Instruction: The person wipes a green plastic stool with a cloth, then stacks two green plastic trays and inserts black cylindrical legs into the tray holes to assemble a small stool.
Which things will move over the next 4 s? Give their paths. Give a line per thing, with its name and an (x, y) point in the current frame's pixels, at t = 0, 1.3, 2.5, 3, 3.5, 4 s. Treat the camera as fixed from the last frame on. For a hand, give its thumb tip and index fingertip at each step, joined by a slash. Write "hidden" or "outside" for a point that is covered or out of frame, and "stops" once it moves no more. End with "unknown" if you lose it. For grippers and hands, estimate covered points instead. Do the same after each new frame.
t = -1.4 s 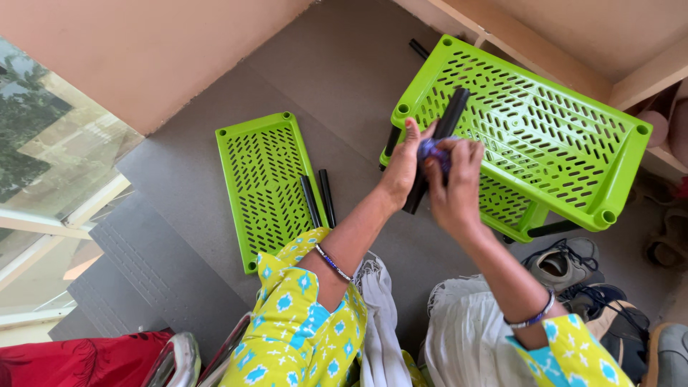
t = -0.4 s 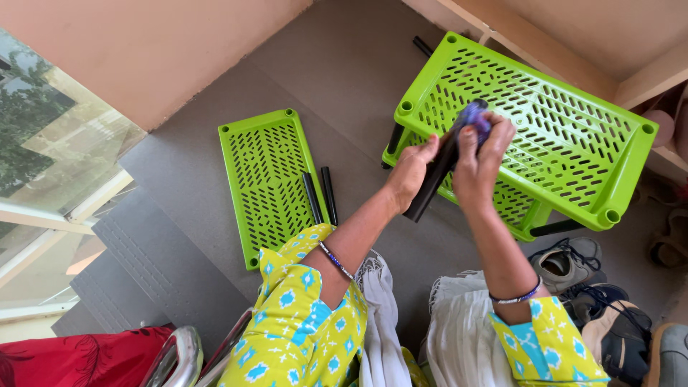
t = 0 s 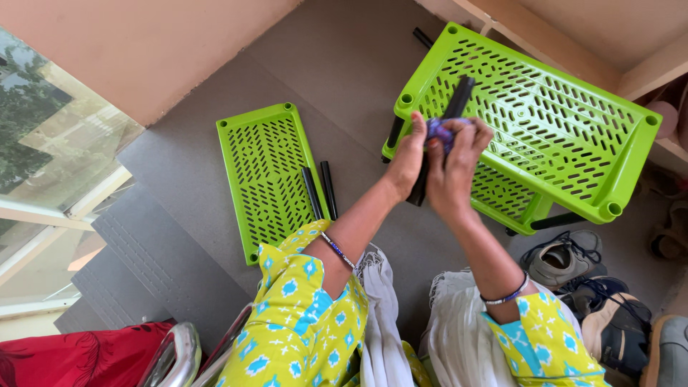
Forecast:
black cylindrical leg: (441, 141) (426, 126) (438, 145) (436, 139) (460, 135) (559, 183)
purple patterned cloth: (441, 132) (426, 148) (450, 115) (437, 145) (507, 136) (597, 163)
left hand: (415, 117)/(442, 138) (419, 120)/(427, 108) (428, 136)/(440, 129) (432, 134)/(445, 136) (462, 133)/(463, 130) (558, 184)/(545, 181)
right hand: (436, 139)/(448, 129) (418, 157)/(432, 139) (446, 125)/(458, 107) (435, 154)/(446, 142) (544, 114)/(531, 108) (599, 149)/(615, 123)

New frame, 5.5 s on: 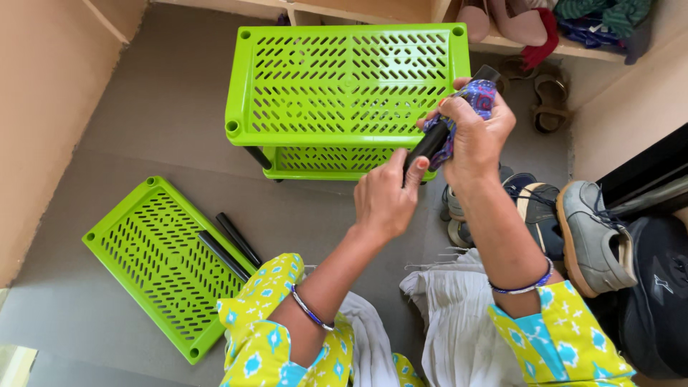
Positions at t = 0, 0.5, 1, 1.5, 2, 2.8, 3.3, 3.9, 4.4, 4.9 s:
black cylindrical leg: (439, 133) (447, 136) (403, 131) (353, 177) (331, 169) (328, 173) (328, 159) (367, 98) (345, 89) (330, 84)
purple patterned cloth: (464, 115) (470, 119) (412, 138) (370, 180) (352, 186) (356, 189) (356, 180) (385, 120) (359, 107) (364, 117)
left hand: (421, 156)/(413, 174) (404, 153)/(419, 183) (374, 121)/(370, 115) (310, 101)/(318, 106) (302, 104)/(311, 130) (294, 106)/(307, 119) (315, 112)/(322, 127) (333, 72)/(351, 75) (328, 68)/(347, 76) (309, 63)/(331, 61)
right hand: (444, 103)/(451, 82) (459, 104)/(462, 80) (400, 154)/(407, 125) (365, 209)/(348, 176) (350, 205)/(356, 155) (353, 217)/(354, 163) (356, 197)/(366, 146) (371, 131)/(383, 100) (348, 120)/(367, 87) (347, 120)/(351, 97)

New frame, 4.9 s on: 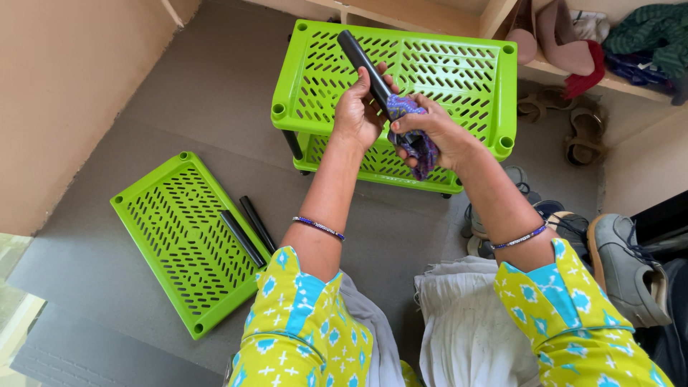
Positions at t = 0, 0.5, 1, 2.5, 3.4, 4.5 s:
black cylindrical leg: (380, 90) (394, 110) (401, 110) (413, 118) (434, 124) (424, 122)
purple patterned cloth: (411, 127) (453, 75) (399, 104) (414, 120) (461, 91) (438, 101)
left hand: (361, 68)/(382, 69) (386, 87)/(397, 91) (394, 97)/(406, 87) (406, 107)/(413, 83) (424, 116)/(439, 96) (411, 111)/(428, 119)
right hand: (394, 127)/(400, 106) (455, 48)/(462, 45) (401, 102)/(410, 91) (415, 128)/(422, 113) (473, 79)/(474, 78) (427, 121)/(429, 105)

